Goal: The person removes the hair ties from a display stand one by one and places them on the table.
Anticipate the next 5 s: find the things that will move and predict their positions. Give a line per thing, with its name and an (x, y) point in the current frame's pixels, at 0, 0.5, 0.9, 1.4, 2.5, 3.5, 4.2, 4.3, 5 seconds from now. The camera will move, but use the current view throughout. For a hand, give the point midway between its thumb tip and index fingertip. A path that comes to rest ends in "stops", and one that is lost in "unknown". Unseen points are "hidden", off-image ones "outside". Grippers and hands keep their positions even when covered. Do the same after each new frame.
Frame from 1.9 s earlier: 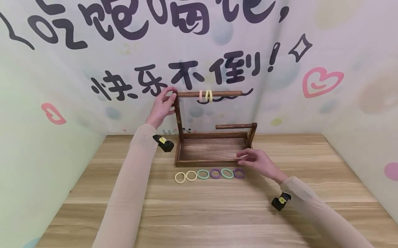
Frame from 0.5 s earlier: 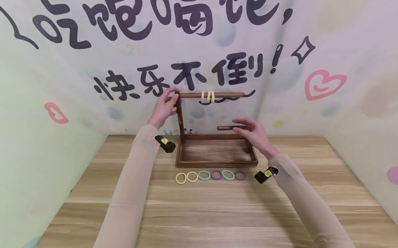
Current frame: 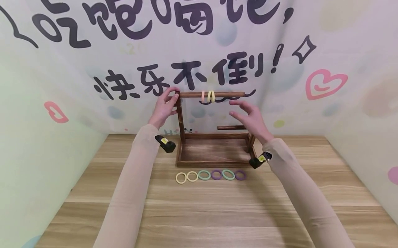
yellow hair tie: (213, 96) (213, 96) (213, 96) (213, 96) (215, 95) (225, 94) (237, 94) (238, 94) (247, 95)
right hand: (230, 107) (221, 97) (214, 93) (212, 93) (212, 94) (223, 93) (234, 93) (235, 92) (243, 94)

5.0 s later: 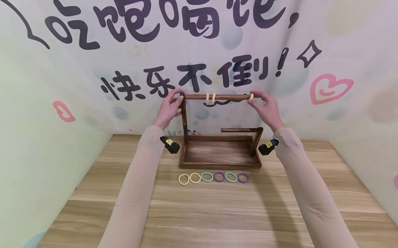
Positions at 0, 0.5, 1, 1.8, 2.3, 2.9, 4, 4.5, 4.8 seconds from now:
yellow hair tie: (251, 98) (255, 100) (256, 111) (254, 121) (255, 129) (262, 144) (261, 171) (257, 174) (257, 173)
right hand: (248, 96) (254, 97) (255, 109) (255, 120) (255, 128) (262, 144) (260, 170) (256, 173) (257, 171)

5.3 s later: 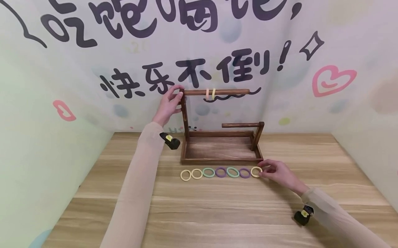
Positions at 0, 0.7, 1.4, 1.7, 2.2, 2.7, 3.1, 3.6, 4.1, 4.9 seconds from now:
yellow hair tie: (213, 94) (213, 94) (213, 94) (213, 94) (213, 94) (213, 94) (213, 94) (213, 94) (214, 94) (226, 92)
right hand: (257, 170) (261, 158) (262, 134) (256, 124) (238, 116) (225, 99) (216, 93) (212, 93) (212, 94) (224, 92)

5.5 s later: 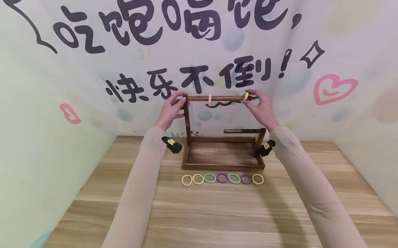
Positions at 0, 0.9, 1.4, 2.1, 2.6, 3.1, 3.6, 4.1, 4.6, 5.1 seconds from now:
yellow hair tie: (246, 97) (260, 108) (263, 119) (271, 134) (273, 145) (272, 161) (271, 170) (271, 176) (269, 178) (268, 179)
right hand: (244, 96) (261, 107) (264, 119) (272, 134) (273, 146) (272, 161) (271, 170) (271, 177) (271, 175) (271, 154)

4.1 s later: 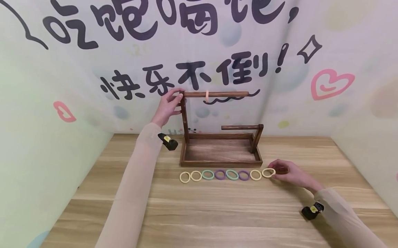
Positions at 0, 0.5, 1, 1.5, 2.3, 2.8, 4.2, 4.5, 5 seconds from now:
right hand: (268, 173) (268, 171) (268, 150) (261, 136) (249, 116) (239, 103) (207, 93) stops

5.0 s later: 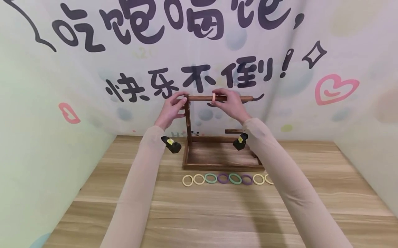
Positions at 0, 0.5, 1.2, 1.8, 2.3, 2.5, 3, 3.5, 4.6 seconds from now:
pink hair tie: (214, 99) (222, 98) (234, 97) (242, 98) (251, 99) (254, 99) (259, 105) (267, 114) (282, 127)
right hand: (211, 98) (220, 98) (231, 97) (239, 97) (249, 98) (251, 98) (257, 103) (266, 113) (281, 126)

